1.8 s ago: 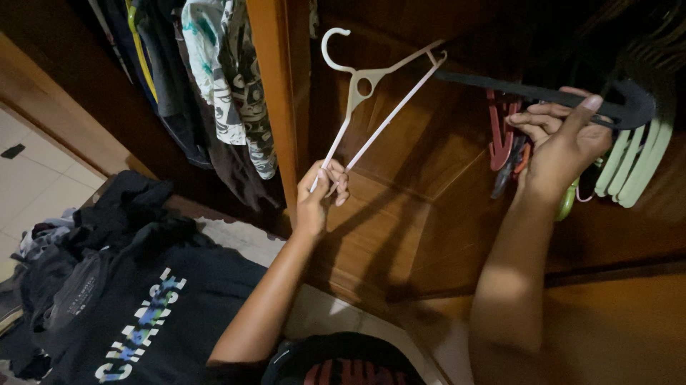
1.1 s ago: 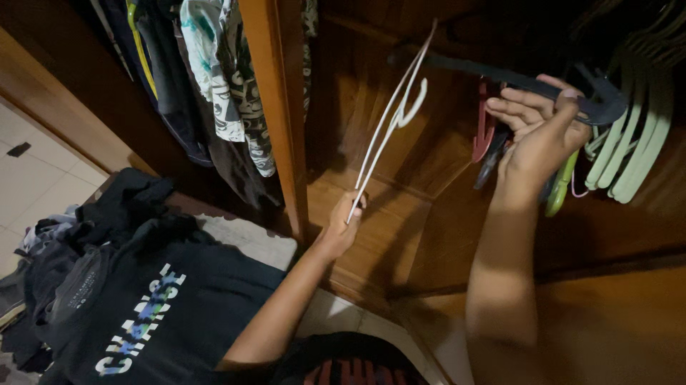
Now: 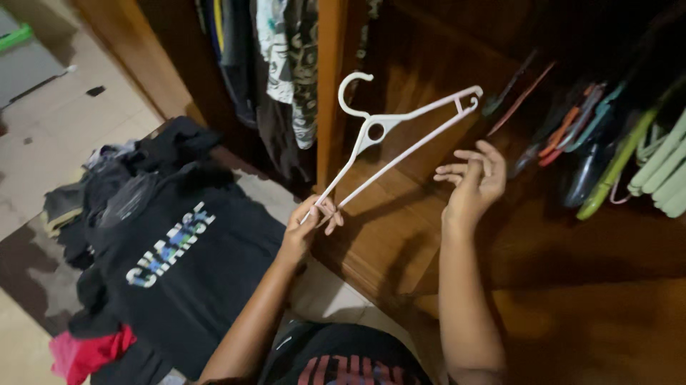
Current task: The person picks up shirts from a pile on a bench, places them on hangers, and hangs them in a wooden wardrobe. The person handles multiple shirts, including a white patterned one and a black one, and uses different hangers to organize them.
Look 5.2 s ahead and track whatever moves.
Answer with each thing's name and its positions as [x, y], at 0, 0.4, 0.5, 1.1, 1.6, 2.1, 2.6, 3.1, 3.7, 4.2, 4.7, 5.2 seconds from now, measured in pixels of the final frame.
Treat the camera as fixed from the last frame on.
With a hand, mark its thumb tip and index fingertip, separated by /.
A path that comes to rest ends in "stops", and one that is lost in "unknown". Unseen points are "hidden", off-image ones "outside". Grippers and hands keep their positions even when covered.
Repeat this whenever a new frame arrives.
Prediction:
pale pink plastic hanger: [381, 144] [325, 197] [311, 208] [213, 242] [168, 247] [130, 242] [117, 222] [15, 147] [1, 183] [34, 152] [54, 186] [109, 188]
left hand: [313, 206]/[334, 211] [250, 260]/[274, 267] [232, 273]/[257, 280] [142, 338]/[146, 316] [99, 336]/[108, 324] [42, 314]/[47, 309] [20, 273]/[34, 265] [66, 237]/[55, 235] [66, 240]/[67, 237] [65, 250]/[55, 243] [53, 251]/[42, 236] [59, 253]/[39, 250]
right hand: [477, 155]/[481, 141] [413, 169]/[418, 160] [394, 177]/[394, 171] [295, 199]/[293, 198] [237, 208]/[239, 195] [189, 218]/[193, 217] [108, 203]/[110, 206] [18, 123]/[20, 125] [3, 158]/[3, 162] [36, 130]/[31, 129] [61, 164]/[56, 169] [114, 173]/[120, 176]

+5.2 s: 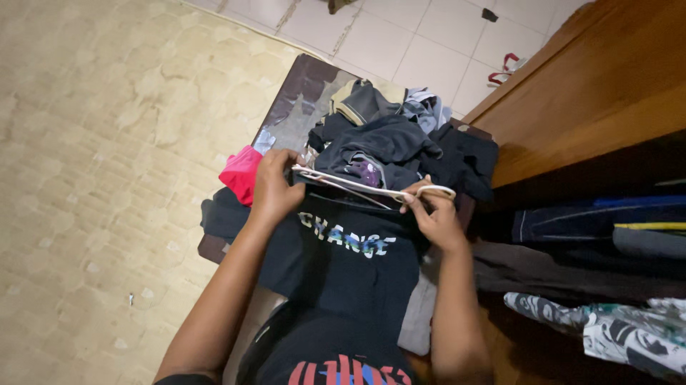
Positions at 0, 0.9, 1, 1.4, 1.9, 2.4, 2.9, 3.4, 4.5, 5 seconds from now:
pale pink plastic hanger: [386, 195] [392, 214] [386, 213] [375, 216] [364, 214] [350, 221] [358, 245] [391, 355] outside outside
black CHANGE T-shirt: [341, 251] [350, 261] [348, 264] [350, 267] [336, 272] [327, 274] [325, 280] [330, 328] outside outside
left hand: [299, 178]/[297, 162] [322, 188]/[321, 179] [330, 191]/[328, 181] [333, 205]/[328, 189] [318, 208]/[317, 203] [301, 205]/[300, 200] [308, 224]/[306, 218] [281, 257]/[295, 246] outside outside
right hand: [406, 195]/[404, 200] [405, 218]/[405, 217] [397, 219]/[398, 217] [385, 217]/[386, 214] [389, 231]/[394, 210] [430, 267]/[429, 258] [389, 290]/[411, 272] [409, 376]/[416, 375] outside outside

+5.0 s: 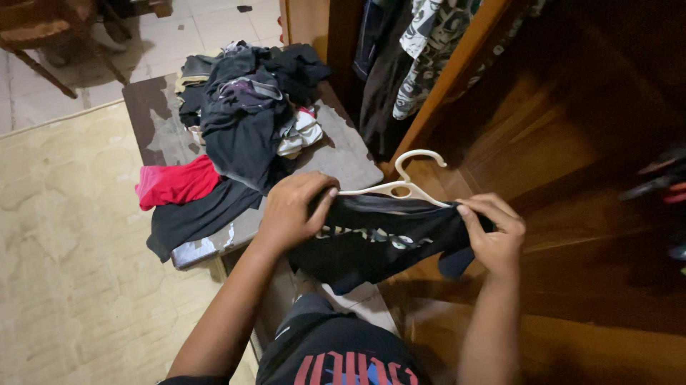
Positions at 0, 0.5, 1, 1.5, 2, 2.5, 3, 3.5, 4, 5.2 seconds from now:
pale pink plastic hanger: [400, 192] [405, 198] [395, 191] [384, 184] [400, 185] [437, 173] [454, 171] [453, 173] [456, 171] [548, 101]
black CHANGE T-shirt: [381, 242] [391, 244] [385, 238] [376, 237] [381, 231] [403, 211] [409, 202] [409, 208] [428, 226] [528, 118]
left hand: [334, 192]/[332, 187] [345, 204]/[337, 190] [339, 195]/[342, 186] [332, 188]/[334, 181] [345, 184]/[349, 177] [340, 169]/[343, 146] [319, 149]/[322, 143] [333, 155]/[336, 148] [391, 180]/[390, 174] [489, 143]/[493, 124]
right hand: [463, 205]/[464, 198] [466, 219]/[470, 210] [477, 223]/[477, 215] [492, 233]/[498, 229] [468, 219]/[478, 203] [467, 191]/[469, 189] [483, 187]/[484, 181] [481, 189]/[483, 182] [490, 182]/[494, 173] [494, 143]/[499, 137]

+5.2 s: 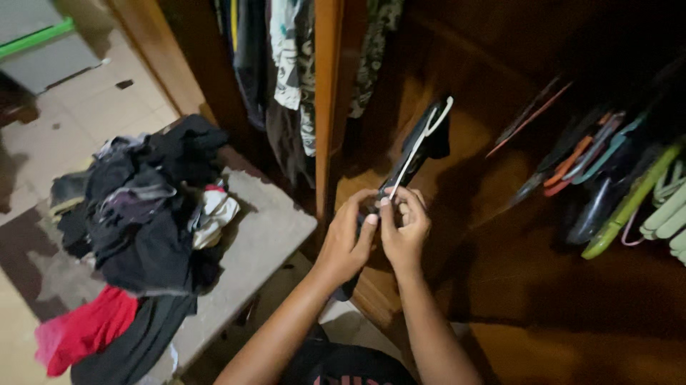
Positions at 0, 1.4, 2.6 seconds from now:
pale pink plastic hanger: [413, 153] outside outside
black CHANGE T-shirt: [402, 173] [364, 67] [362, 3]
left hand: [374, 217]/[371, 193] [302, 79]/[303, 72] outside
right hand: [385, 201]/[387, 194] [390, 25]/[393, 28] outside

